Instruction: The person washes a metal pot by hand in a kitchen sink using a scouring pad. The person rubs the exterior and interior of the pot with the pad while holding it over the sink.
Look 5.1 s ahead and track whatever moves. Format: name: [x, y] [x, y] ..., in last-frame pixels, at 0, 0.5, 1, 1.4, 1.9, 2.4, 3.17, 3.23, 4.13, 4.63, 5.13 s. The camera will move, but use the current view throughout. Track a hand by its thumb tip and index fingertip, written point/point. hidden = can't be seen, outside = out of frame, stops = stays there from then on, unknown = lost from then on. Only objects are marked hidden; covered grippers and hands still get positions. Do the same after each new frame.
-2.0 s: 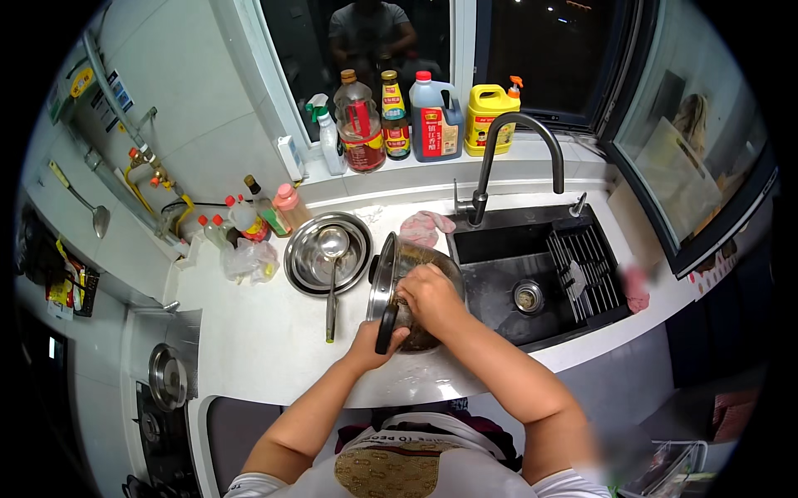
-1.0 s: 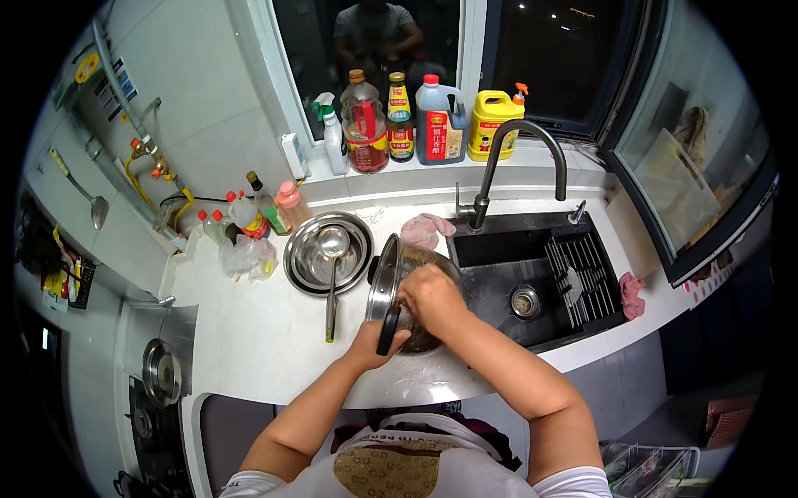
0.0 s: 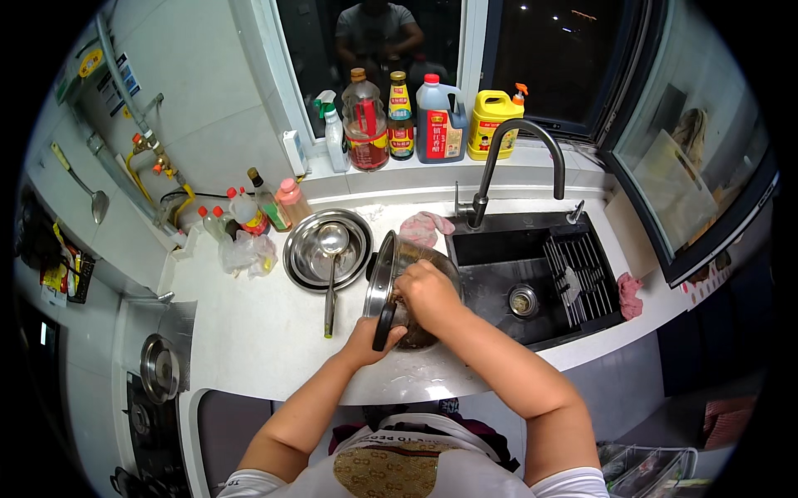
steel wool scouring pad: hidden hidden hidden hidden hidden [434, 292] [405, 294] [403, 294] [427, 289] [409, 294] [392, 298]
left hand: [405, 332]/[395, 334] [404, 332]/[394, 334] [404, 332]/[393, 332] [403, 333]/[392, 334] [404, 332]/[392, 334] [400, 332]/[389, 323] stops
right hand: [406, 291]/[403, 289] [411, 293]/[407, 289] [408, 292]/[403, 290] [409, 299]/[400, 292] [407, 297]/[396, 287] [427, 301]/[425, 287] [417, 305]/[403, 292] [416, 305]/[401, 292] [428, 296]/[414, 284] [392, 298]/[391, 294] [388, 291]/[389, 286]

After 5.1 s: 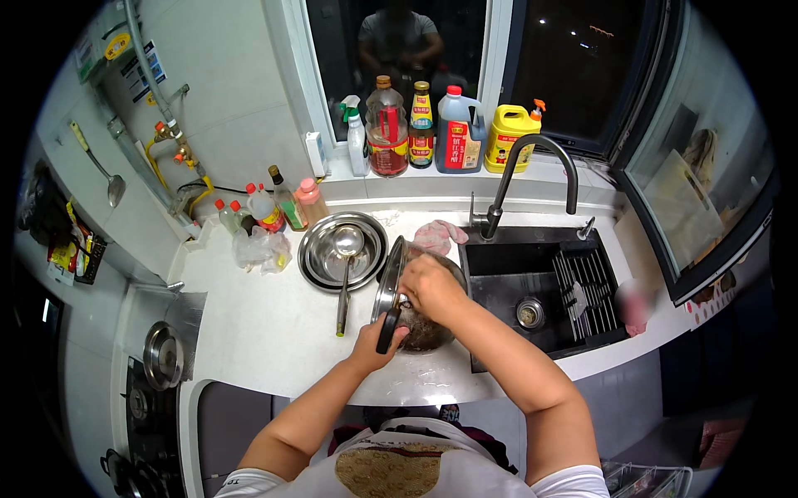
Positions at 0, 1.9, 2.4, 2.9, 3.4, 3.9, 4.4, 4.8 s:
steel wool scouring pad: [405, 300] hidden [404, 299] [426, 297] [422, 292] [411, 307] [405, 291] [429, 266]
right hand: [402, 293]/[404, 288] [407, 287]/[404, 285] [406, 286]/[406, 285] [431, 300]/[426, 281] [411, 297]/[420, 280] [416, 299]/[406, 291] [409, 288]/[404, 276] [422, 277]/[423, 260]

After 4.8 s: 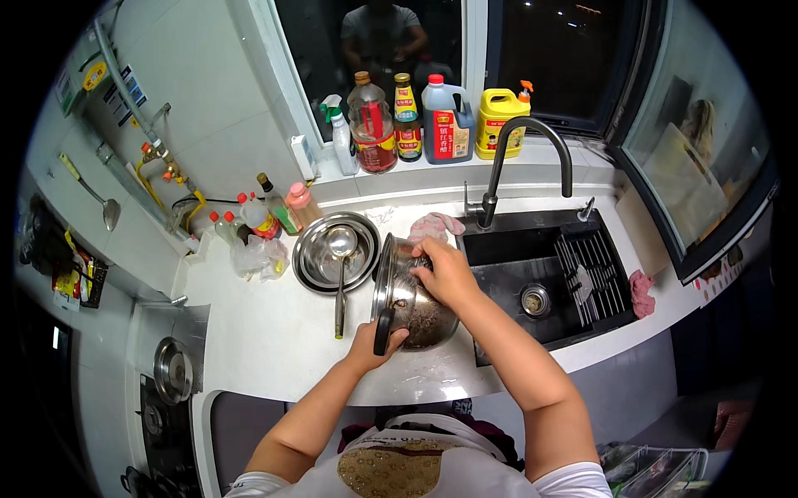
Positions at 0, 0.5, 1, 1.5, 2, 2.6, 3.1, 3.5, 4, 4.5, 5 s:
steel pot with black handles: [415, 293] [428, 280] [428, 287] [428, 288] [424, 286] [425, 286] [425, 287] [421, 288] [419, 286] [419, 285] [425, 286]
steel wool scouring pad: [421, 264] [419, 276] [409, 294] hidden hidden [414, 301] [427, 304] [425, 289] [421, 288] [424, 305] [429, 302]
left hand: [407, 333]/[397, 329] [421, 308]/[401, 287] [401, 321]/[394, 286] [393, 330]/[390, 292] [395, 319]/[387, 289] [398, 321]/[394, 288] stops
right hand: [415, 275]/[415, 258] [429, 280]/[426, 268] [414, 291]/[406, 282] [416, 293]/[410, 288] [430, 296]/[425, 291] [426, 300]/[423, 293] [430, 312]/[422, 298] [434, 303]/[422, 289] [434, 301]/[420, 289] [431, 318]/[421, 305] [425, 317]/[419, 299]

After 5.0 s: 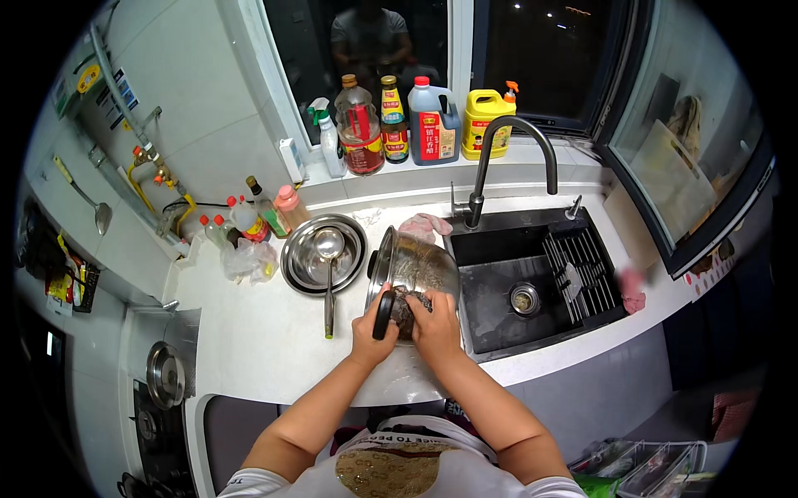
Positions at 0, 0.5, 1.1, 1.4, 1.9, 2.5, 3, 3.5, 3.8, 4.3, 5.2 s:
steel wool scouring pad: [416, 300] [405, 299] [403, 296] [402, 296] [406, 302] [416, 300] [424, 303] [405, 300] [403, 301] [404, 307] [397, 308]
right hand: [413, 315]/[407, 297] [401, 317]/[398, 296] [398, 312]/[393, 292] [400, 315]/[394, 294] [402, 320]/[400, 298] [415, 315]/[413, 299] [417, 315]/[410, 300] [410, 316]/[400, 299] [406, 315]/[397, 297] [415, 317]/[408, 298] [404, 300]/[407, 298]

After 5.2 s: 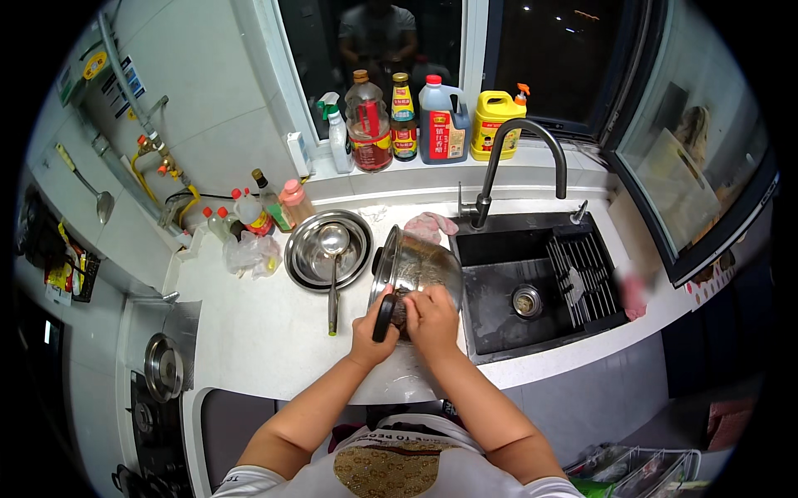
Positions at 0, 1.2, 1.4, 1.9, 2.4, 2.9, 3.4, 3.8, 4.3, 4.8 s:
steel pot with black handles: [416, 283] [417, 284] [416, 284] [413, 282] [414, 284] [432, 275] stops
steel wool scouring pad: [403, 308] [426, 295] [426, 284] [410, 316] [427, 289] hidden hidden hidden hidden hidden
left hand: [390, 323]/[386, 286] [390, 323]/[387, 286] [389, 325]/[385, 287] [389, 328]/[383, 290] [387, 327]/[383, 289] [408, 303]/[410, 249] [426, 285]/[411, 244] [425, 277]/[411, 243] [421, 278]/[409, 243] [416, 280]/[406, 244]
right hand: [410, 299]/[413, 297] [414, 287]/[418, 289] [415, 277]/[419, 275] [403, 305]/[406, 303] [427, 288]/[425, 283] [431, 291]/[426, 287] [423, 293]/[421, 289] [421, 291]/[420, 289] [424, 292]/[436, 289] [421, 293]/[437, 277]

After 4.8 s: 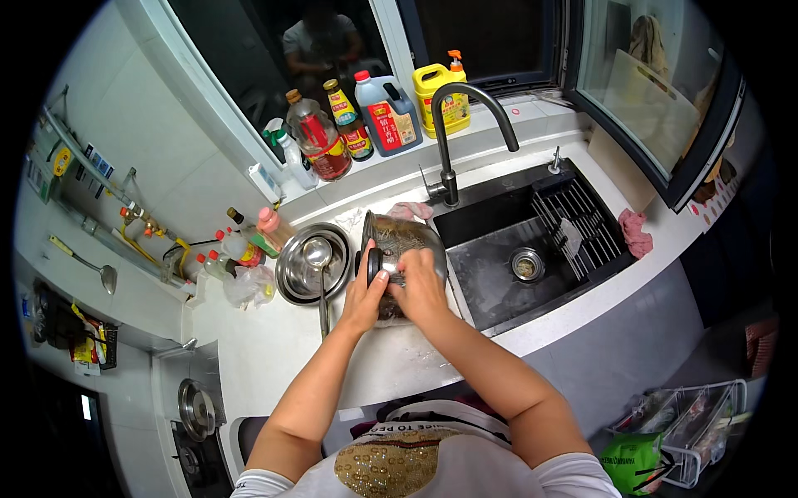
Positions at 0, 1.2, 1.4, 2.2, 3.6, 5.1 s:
left hand: [384, 272]/[369, 240] [380, 269]/[367, 238] [377, 271]/[365, 240] [369, 281]/[362, 251] [358, 310]/[344, 264] [360, 278]/[363, 291]
right hand: [397, 284]/[407, 264] [388, 284]/[401, 258] [394, 284]/[409, 258] [378, 281]/[392, 255] [363, 296]/[376, 267] [409, 309]/[399, 299]

